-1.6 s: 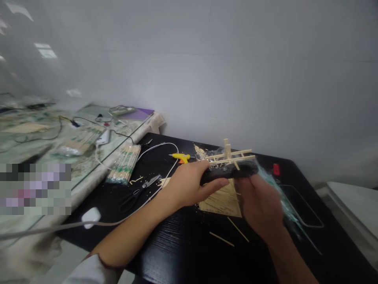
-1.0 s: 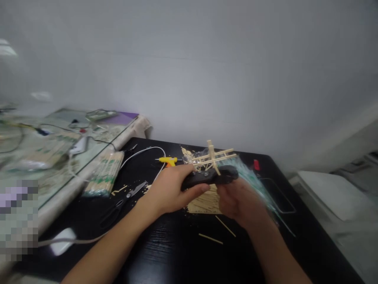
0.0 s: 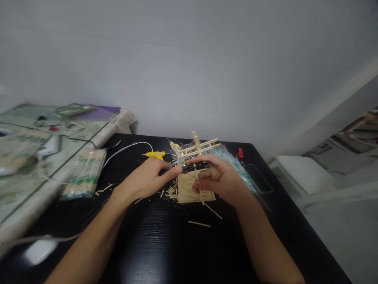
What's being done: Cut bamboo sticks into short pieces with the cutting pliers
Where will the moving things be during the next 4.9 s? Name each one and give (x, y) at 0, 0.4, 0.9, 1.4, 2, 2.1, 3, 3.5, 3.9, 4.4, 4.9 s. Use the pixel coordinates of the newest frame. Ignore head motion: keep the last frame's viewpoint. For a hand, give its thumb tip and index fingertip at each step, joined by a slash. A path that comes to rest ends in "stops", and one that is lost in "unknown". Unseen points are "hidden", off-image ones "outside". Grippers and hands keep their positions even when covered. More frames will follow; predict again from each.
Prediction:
black cutting pliers: (188, 167) (189, 167) (177, 142) (180, 143) (163, 143) (161, 143) (145, 136) (116, 126) (106, 136) (104, 136) (81, 134)
short bamboo stick piece: (200, 224) (200, 224) (200, 224) (200, 224) (200, 224) (200, 224) (200, 224) (195, 222) (191, 220) hidden hidden
left hand: (178, 171)/(164, 183) (182, 169)/(165, 182) (166, 147)/(153, 172) (169, 147)/(160, 171) (151, 133)/(161, 173) (150, 132)/(160, 169) (133, 126)/(148, 169) (103, 118)/(122, 153) (95, 127)/(114, 150) (92, 130)/(117, 147) (68, 125)/(87, 141)
right hand: (194, 184)/(191, 164) (196, 181)/(192, 159) (184, 194)/(172, 188) (194, 186)/(189, 185) (193, 189)/(190, 190) (193, 188)/(190, 190) (209, 226)/(212, 213) (202, 222)/(201, 222) (200, 218)/(198, 221) (197, 186)/(196, 188) (200, 189)/(196, 190)

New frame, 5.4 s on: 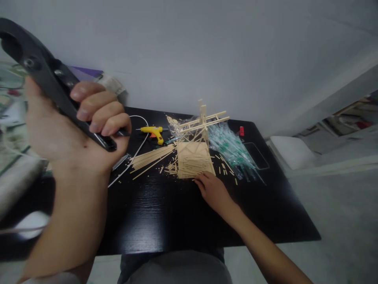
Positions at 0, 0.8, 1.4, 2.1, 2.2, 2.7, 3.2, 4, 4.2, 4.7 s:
black cutting pliers: (52, 81) (44, 76) (42, 78) (28, 66) (28, 45) (157, 142) (151, 159) (160, 158) (161, 115) (139, 87)
long bamboo stick: hidden hidden hidden hidden hidden hidden hidden (198, 165) (233, 134) (229, 143)
left hand: (23, 74)/(73, 101) (15, 70)/(66, 99) (18, 68)/(62, 100) outside/(61, 93) outside/(89, 96) (162, 155)/(153, 159) (144, 170)/(142, 170) (181, 175)/(167, 177) (193, 142)/(177, 144) (181, 111)/(168, 115)
right hand: (197, 181)/(195, 181) (203, 182)/(201, 183) (199, 179)/(195, 183) (185, 179)/(184, 183) (178, 180)/(181, 183) (202, 165)/(219, 180) (244, 142)/(269, 166) (205, 148)/(200, 156) (255, 123)/(240, 127) (249, 150)/(244, 145)

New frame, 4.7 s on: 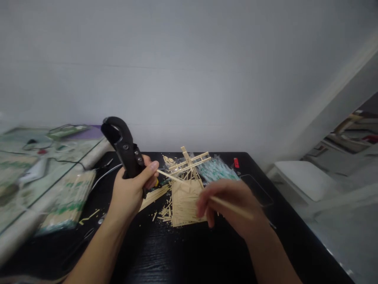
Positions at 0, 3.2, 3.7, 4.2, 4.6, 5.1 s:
black cutting pliers: (126, 151) hidden hidden hidden outside outside
right hand: (211, 198)/(204, 194) outside (122, 264)/(133, 225) outside/(92, 241) outside/(108, 234) (121, 260)/(121, 243)

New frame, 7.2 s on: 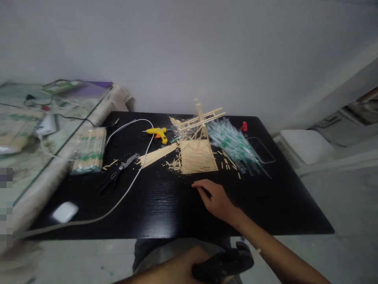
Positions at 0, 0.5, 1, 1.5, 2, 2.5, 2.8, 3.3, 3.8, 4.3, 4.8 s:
black cutting pliers: (226, 263) (212, 235) (188, 129) (173, 96) (185, 117) (197, 136) (181, 119) (192, 127) (192, 127) (193, 128) (191, 131)
long bamboo stick: (258, 251) (214, 246) (194, 155) (189, 125) (185, 144) (220, 130) (208, 117) (206, 119) (205, 118) (206, 119) (209, 123)
left hand: outside (211, 263)/(200, 261) (201, 154)/(192, 166) (193, 128)/(183, 146) (192, 138)/(185, 149) (190, 144)/(185, 148) (176, 128)/(176, 125) (179, 136)/(182, 129) (178, 138)/(176, 138) (178, 137)/(175, 138) (176, 138)/(179, 137)
right hand: (199, 189)/(191, 187) (201, 203)/(189, 199) (199, 212)/(189, 208) (200, 216)/(189, 208) (206, 120)/(198, 112) (217, 114)/(208, 107) (212, 119)/(200, 120) (208, 122)/(203, 130) (208, 121)/(205, 129) (208, 121)/(206, 134) (208, 122)/(208, 139)

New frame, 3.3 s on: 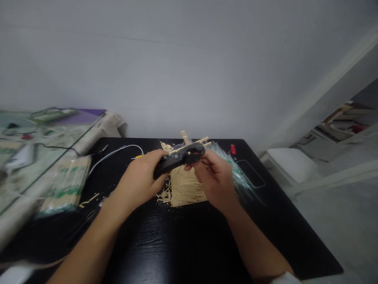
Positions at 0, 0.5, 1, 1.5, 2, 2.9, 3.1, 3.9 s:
left hand: (166, 169)/(170, 160) (166, 170)/(164, 171) (165, 170)/(163, 171) (163, 172)/(166, 170) (162, 171)/(161, 173) (163, 171)/(168, 168) (162, 171)/(165, 171) (161, 169)/(159, 169)
right hand: (193, 158)/(189, 166) (193, 157)/(190, 165) (193, 158)/(191, 169) (192, 160)/(194, 176) (191, 159)/(191, 175) (192, 161)/(191, 178) (191, 161)/(188, 175) (188, 160)/(189, 159)

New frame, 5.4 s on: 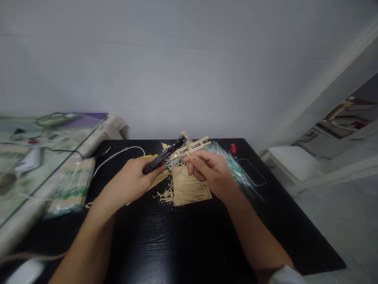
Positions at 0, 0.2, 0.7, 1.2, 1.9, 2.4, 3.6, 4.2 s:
black cutting pliers: (165, 155) (165, 165) (161, 219) (154, 197) (90, 131) (95, 128) (150, 138) (181, 200)
long bamboo stick: (189, 156) (192, 158) (199, 155) (205, 176) (149, 147) (140, 157) (167, 176) hidden
left hand: (167, 166)/(160, 176) (166, 174)/(162, 179) (167, 211)/(173, 229) (166, 200)/(163, 210) (139, 141)/(135, 140) (142, 146)/(135, 151) (169, 158)/(162, 163) (180, 211)/(183, 206)
right hand: (190, 156)/(183, 162) (193, 156)/(185, 158) (201, 154)/(195, 145) (197, 154)/(194, 155) (200, 157)/(203, 159) (193, 182)/(189, 180) (168, 186)/(171, 180) (179, 220)/(179, 212)

